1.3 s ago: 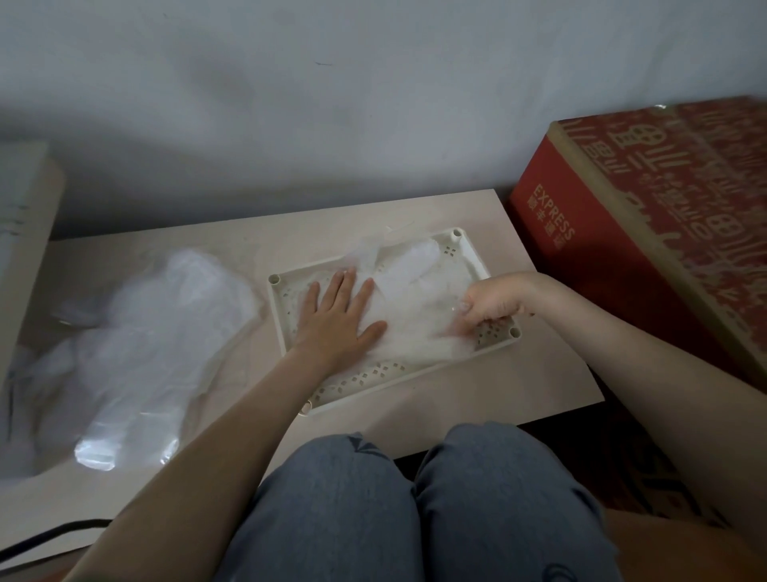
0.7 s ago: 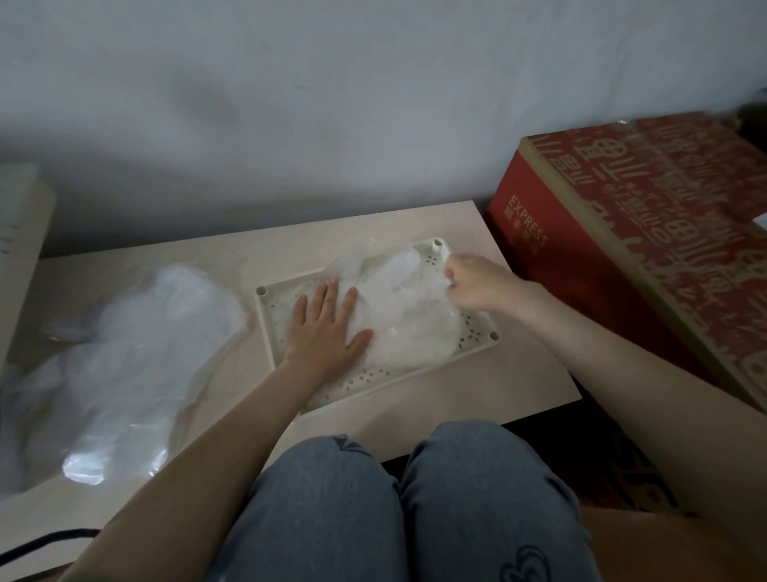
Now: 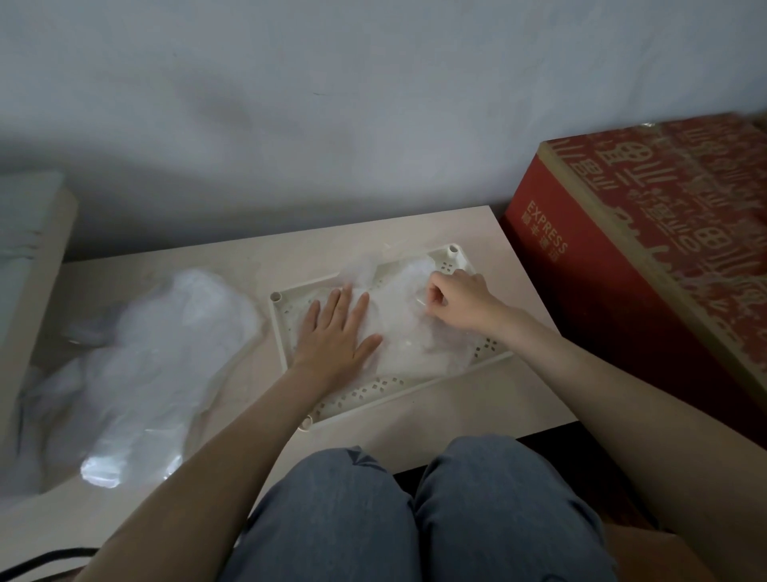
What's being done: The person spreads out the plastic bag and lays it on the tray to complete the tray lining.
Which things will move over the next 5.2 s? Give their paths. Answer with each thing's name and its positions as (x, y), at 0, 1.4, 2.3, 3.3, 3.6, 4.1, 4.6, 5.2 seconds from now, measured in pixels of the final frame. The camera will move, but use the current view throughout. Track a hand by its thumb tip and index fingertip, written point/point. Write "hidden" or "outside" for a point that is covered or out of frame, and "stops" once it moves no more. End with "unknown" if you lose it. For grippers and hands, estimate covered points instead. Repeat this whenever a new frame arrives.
clear disposable plastic glove: (389, 322) (393, 319) (381, 323) (363, 354) (363, 354) (363, 354) hidden hidden
clear disposable plastic glove: hidden hidden hidden (218, 266) (311, 269) (401, 304) (394, 317) (398, 326)
left hand: (379, 332)/(362, 287) (385, 327)/(374, 284) (317, 308)/(320, 285) (192, 236)/(208, 230) (266, 246)/(281, 242) (290, 240)/(347, 273) (340, 281)/(355, 296) (355, 300)/(370, 290)
right hand: (425, 302)/(431, 299) (455, 277)/(448, 257) (405, 289)/(406, 271) (288, 252)/(273, 289) (327, 226)/(296, 255) (421, 278)/(405, 269) (452, 237)/(392, 274) (429, 319)/(403, 291)

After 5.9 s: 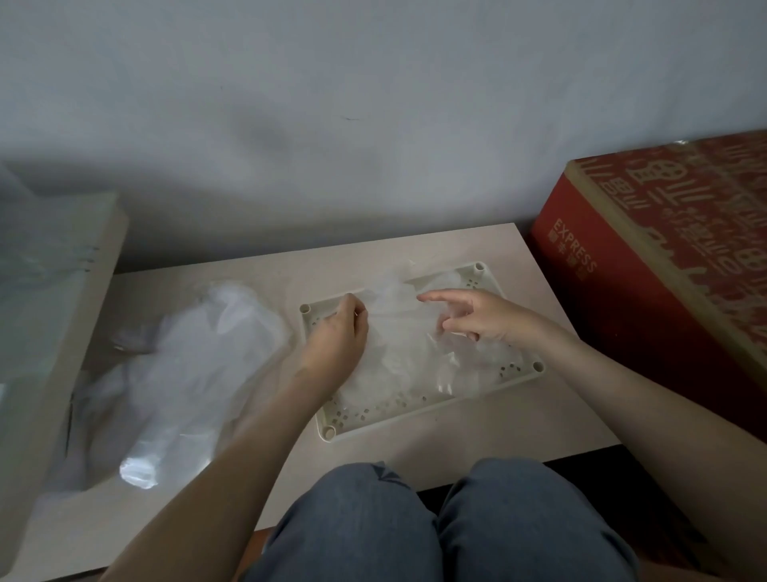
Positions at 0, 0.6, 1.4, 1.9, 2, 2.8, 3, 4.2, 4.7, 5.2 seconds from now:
left hand: (361, 310)/(360, 318) (372, 317)/(362, 322) (399, 354)/(388, 307) (407, 349)/(393, 304) (407, 351)/(393, 305) (405, 353)/(390, 306) (407, 354)/(390, 306) (405, 352)/(390, 306) (404, 353)/(390, 306) (393, 345)/(385, 306)
right hand: (447, 325)/(418, 299) (397, 295)/(394, 293) (428, 323)/(423, 297) (448, 274)/(456, 251) (439, 278)/(444, 253) (420, 332)/(415, 298) (427, 327)/(432, 285) (463, 274)/(458, 278) (416, 361)/(415, 314) (476, 328)/(475, 287)

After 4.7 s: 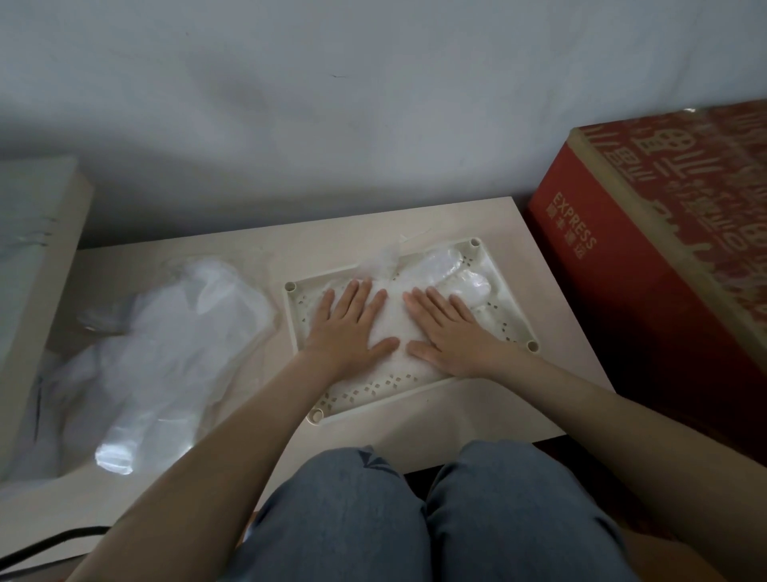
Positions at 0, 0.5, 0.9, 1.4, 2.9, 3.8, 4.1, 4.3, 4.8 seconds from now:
clear disposable plastic glove: (401, 316) (411, 315) (415, 316) (412, 318) (411, 321) (388, 335) stops
clear disposable plastic glove: hidden hidden hidden hidden hidden (158, 364) (155, 352) (154, 351) (279, 261)
left hand: (395, 333)/(381, 284) (384, 325)/(375, 284) (387, 326)/(375, 282) (386, 326)/(375, 286) (386, 327)/(376, 285) (255, 329)/(236, 299) (217, 351)/(226, 346) (199, 336)/(212, 343) (254, 223)/(288, 212)
right hand: (408, 341)/(407, 292) (470, 307)/(470, 264) (503, 290)/(487, 264) (439, 352)/(439, 344) (479, 352)/(479, 355) (361, 343)/(336, 323) (308, 342)/(290, 319) (305, 338)/(291, 310) (336, 243)/(302, 274)

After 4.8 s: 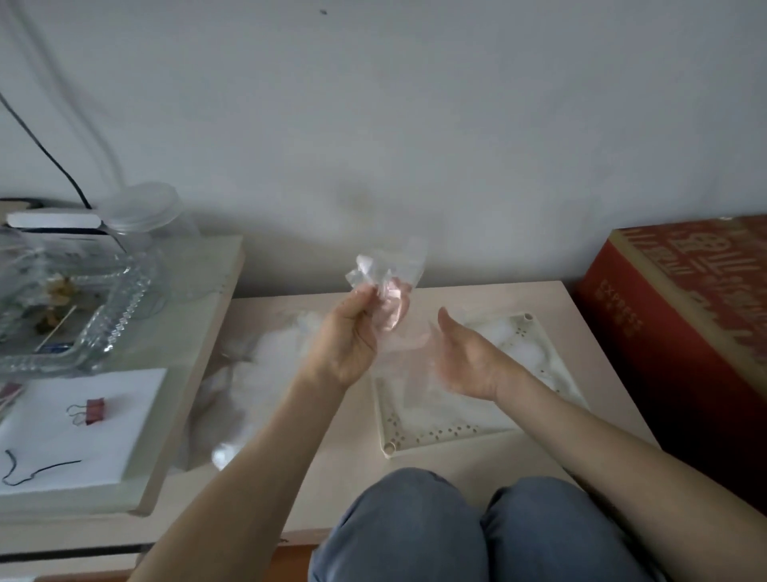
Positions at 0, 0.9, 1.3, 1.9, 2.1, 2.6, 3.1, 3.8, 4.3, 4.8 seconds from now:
clear disposable plastic glove: (393, 312) (463, 369) (459, 368) (469, 370) (471, 367) (470, 369) (471, 367) stops
left hand: (375, 287)/(399, 281) (425, 347)/(427, 354) (409, 363)/(415, 374) (458, 394)/(457, 354) stops
right hand: (427, 304)/(391, 327) (487, 370)/(484, 375) (491, 360)/(492, 357) (487, 371)/(483, 366) (495, 363)/(492, 355) (485, 319)/(476, 341) (492, 326)/(498, 331) (512, 359)/(510, 338) (497, 376)/(498, 341) (505, 395)/(502, 367)

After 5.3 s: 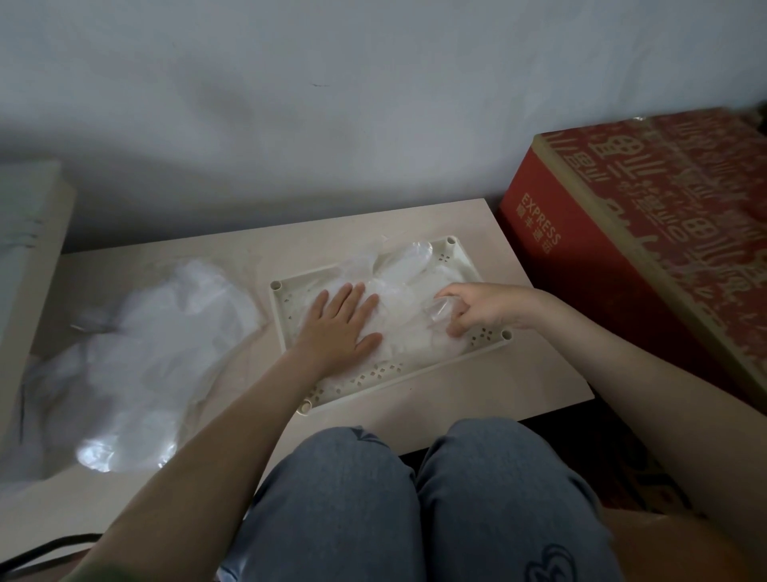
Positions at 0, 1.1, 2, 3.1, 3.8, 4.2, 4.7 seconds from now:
clear disposable plastic glove: (395, 308) (388, 314) (392, 314) (388, 307) (344, 355) stops
left hand: (380, 331)/(374, 288) (380, 331)/(374, 289) (382, 331)/(374, 288) (377, 328)/(367, 283) (264, 304)/(244, 274) (197, 340)/(207, 331) (168, 297)/(173, 311)
right hand: (449, 336)/(437, 303) (412, 339)/(426, 331) (427, 333)/(446, 328) (402, 330)/(401, 287) (406, 325)/(395, 272) (345, 324)/(319, 272) (307, 315)/(299, 286)

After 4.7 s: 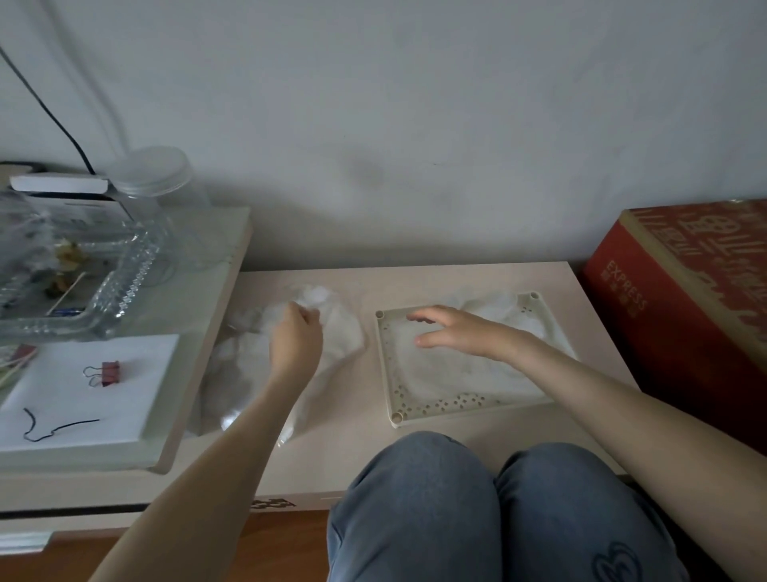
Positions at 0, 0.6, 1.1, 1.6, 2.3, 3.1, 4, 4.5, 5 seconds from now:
clear disposable plastic glove: (294, 354) (420, 318) (470, 315) (477, 353) (481, 353) (465, 355) (476, 350) stops
left hand: (308, 311)/(308, 322) (397, 287)/(419, 284) (386, 254)/(431, 289) (433, 323)/(433, 332) (457, 313)/(456, 317) (415, 317)/(409, 320) (459, 356)/(454, 319) (461, 354)/(453, 315) (467, 352)/(454, 315)
right hand: (412, 339)/(405, 316) (442, 284)/(432, 291) (492, 306)/(497, 294) (515, 338)/(517, 330) (480, 309)/(468, 287) (456, 304)/(452, 304) (498, 340)/(513, 337) (508, 335)/(520, 334) (508, 322)/(509, 325)

